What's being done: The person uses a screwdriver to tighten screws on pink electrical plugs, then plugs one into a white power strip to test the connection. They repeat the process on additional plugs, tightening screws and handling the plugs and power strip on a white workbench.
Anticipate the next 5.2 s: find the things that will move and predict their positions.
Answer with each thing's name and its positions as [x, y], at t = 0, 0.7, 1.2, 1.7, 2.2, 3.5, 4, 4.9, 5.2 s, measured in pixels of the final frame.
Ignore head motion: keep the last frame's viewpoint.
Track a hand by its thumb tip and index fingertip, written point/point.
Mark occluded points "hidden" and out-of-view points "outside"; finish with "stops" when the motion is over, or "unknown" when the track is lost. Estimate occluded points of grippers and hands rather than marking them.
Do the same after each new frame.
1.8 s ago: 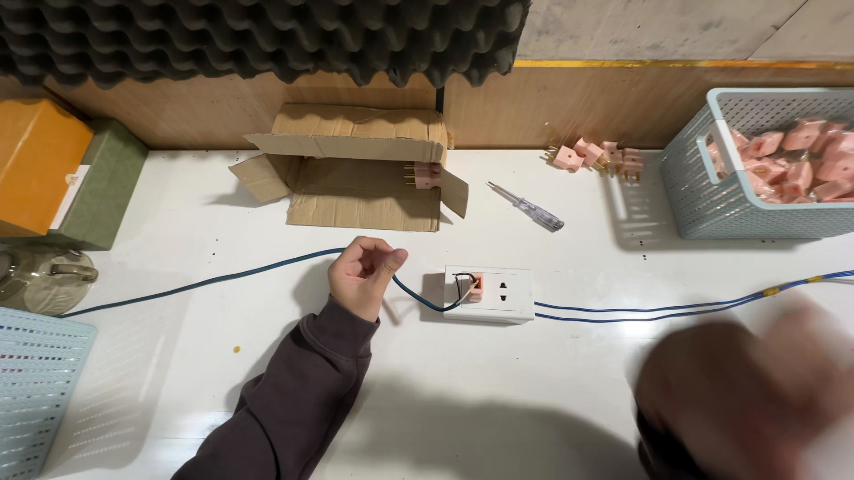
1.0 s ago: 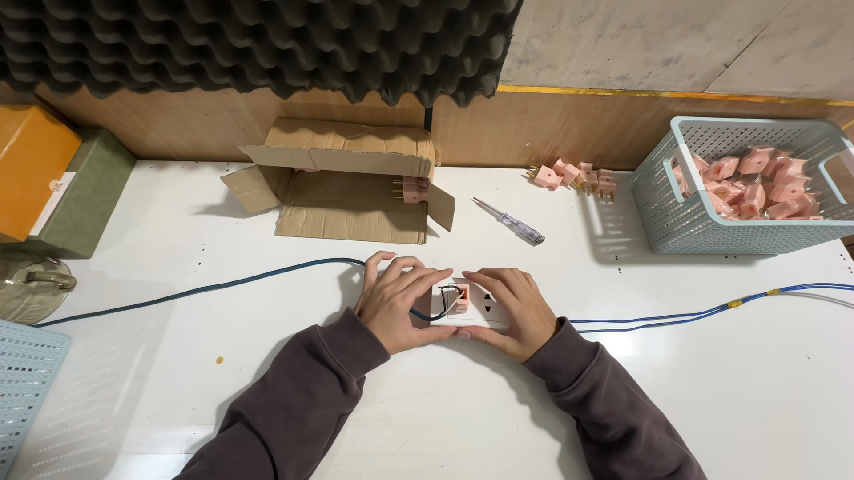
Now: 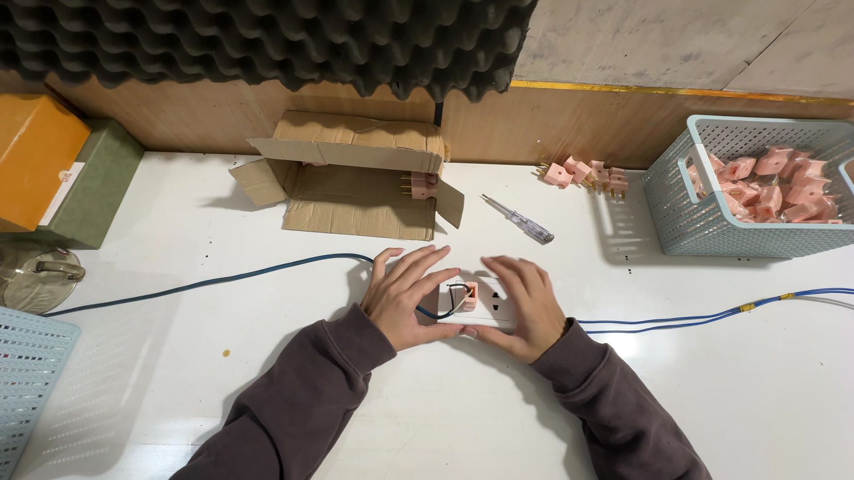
pink plug with dark blue cable: [470, 296] [470, 296] [470, 296] [470, 293] [471, 291] [506, 295] stops
left hand: [465, 333]/[457, 270] [456, 342]/[436, 270] [469, 345]/[453, 260] [467, 324]/[463, 279] [464, 325]/[466, 278] [454, 328]/[451, 275] [454, 329]/[453, 275] [392, 254]/[404, 258] [399, 257]/[395, 272]
right hand: [467, 334]/[483, 260] [517, 279]/[505, 274] [507, 287]/[500, 261] [469, 297]/[486, 309] [469, 286]/[487, 304] [501, 292]/[517, 301] [501, 293]/[512, 301] [598, 234]/[577, 260] [571, 245]/[559, 268]

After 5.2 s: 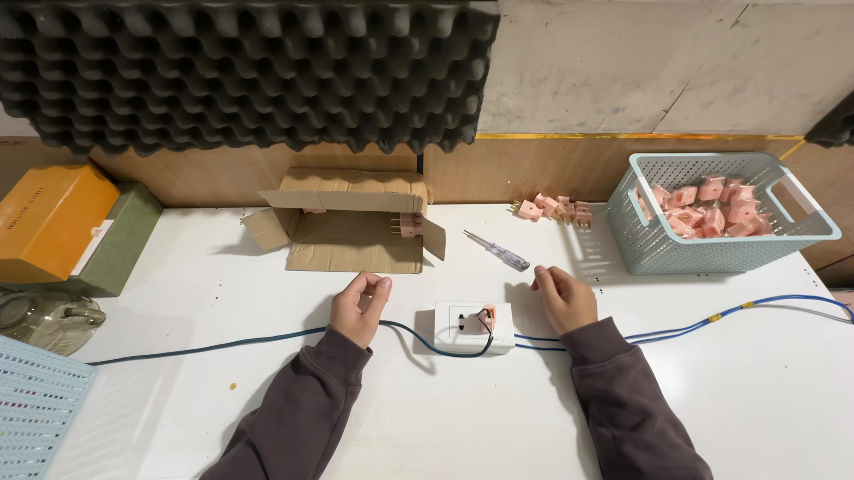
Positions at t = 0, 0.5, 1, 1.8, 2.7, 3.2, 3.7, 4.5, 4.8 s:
clear-handled screwdriver: [498, 251] [497, 253] [529, 246] [532, 255] [539, 262] [525, 266] [558, 260] [525, 252] [532, 261]
right hand: [541, 264]/[535, 287] [512, 270]/[527, 251] [550, 254]/[555, 246] [528, 266]/[532, 262] [533, 262]/[543, 257] [524, 267]/[529, 262] [555, 255]/[564, 251] [530, 264]/[536, 261] [538, 259]/[546, 257]

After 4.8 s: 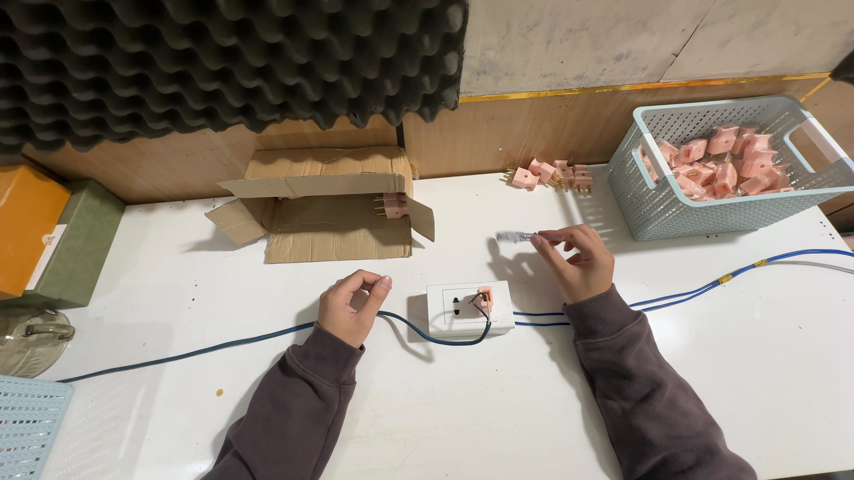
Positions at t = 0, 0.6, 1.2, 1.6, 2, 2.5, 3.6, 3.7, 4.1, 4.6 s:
clear-handled screwdriver: [528, 237] [529, 230] [550, 240] [528, 247] [506, 247] [534, 251] [540, 246] [533, 242] [512, 231] [539, 245]
right hand: [534, 236]/[543, 234] [521, 250]/[532, 234] [543, 236]/[551, 227] [514, 255]/[519, 255] [519, 249]/[524, 247] [533, 241]/[538, 238] [528, 244]/[535, 232] [518, 249]/[525, 245] [520, 247]/[528, 246] [544, 236]/[546, 235]

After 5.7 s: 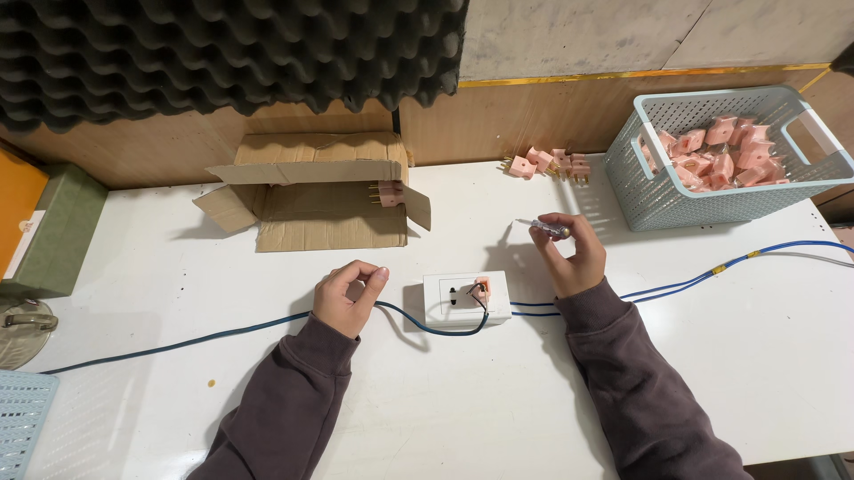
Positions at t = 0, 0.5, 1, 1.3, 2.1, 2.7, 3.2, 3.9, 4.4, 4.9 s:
clear-handled screwdriver: [543, 227] [544, 229] [515, 233] [521, 236] [526, 223] [512, 234] [508, 236] [511, 239] [514, 221] [512, 239]
right hand: [533, 228]/[544, 223] [532, 229]/[536, 228] [521, 237]/[523, 227] [521, 239]/[530, 228] [512, 244]/[518, 241] [515, 247]/[520, 230] [514, 242]/[515, 230] [522, 249]/[520, 232] [523, 232]/[520, 218] [518, 249]/[518, 233]

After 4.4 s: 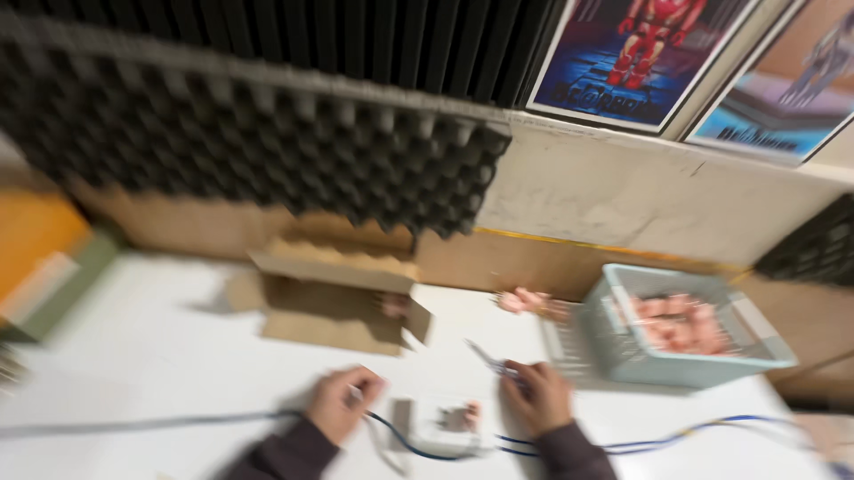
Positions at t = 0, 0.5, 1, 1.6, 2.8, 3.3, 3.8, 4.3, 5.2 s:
clear-handled screwdriver: [498, 367] [493, 384] [501, 380] stops
left hand: [380, 381]/[379, 391] [381, 386]/[377, 393] outside/[441, 397] [448, 458]/[445, 392] [440, 457]/[436, 388] [450, 449]/[441, 390] [448, 457]/[437, 386] stops
right hand: [504, 380]/[504, 365] [496, 396]/[498, 380] [501, 429]/[484, 389] [457, 462]/[466, 395] [459, 461]/[467, 401] [475, 455]/[481, 400] [476, 455]/[485, 395] [477, 454]/[485, 394] [480, 449]/[485, 394]

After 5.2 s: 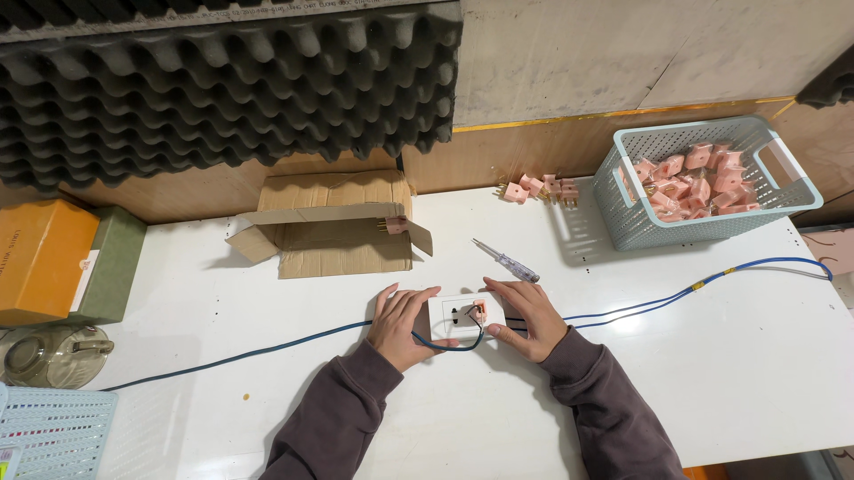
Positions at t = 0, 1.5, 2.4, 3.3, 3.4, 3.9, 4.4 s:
left hand: [458, 345]/[439, 288] [458, 345]/[438, 294] [458, 345]/[438, 294] [479, 351]/[467, 292] [473, 337]/[472, 293] stops
right hand: [487, 329]/[486, 281] [488, 329]/[488, 281] [486, 329]/[485, 281] [475, 326]/[491, 291] [477, 314]/[495, 306] [479, 305]/[497, 316] [477, 303]/[497, 316]

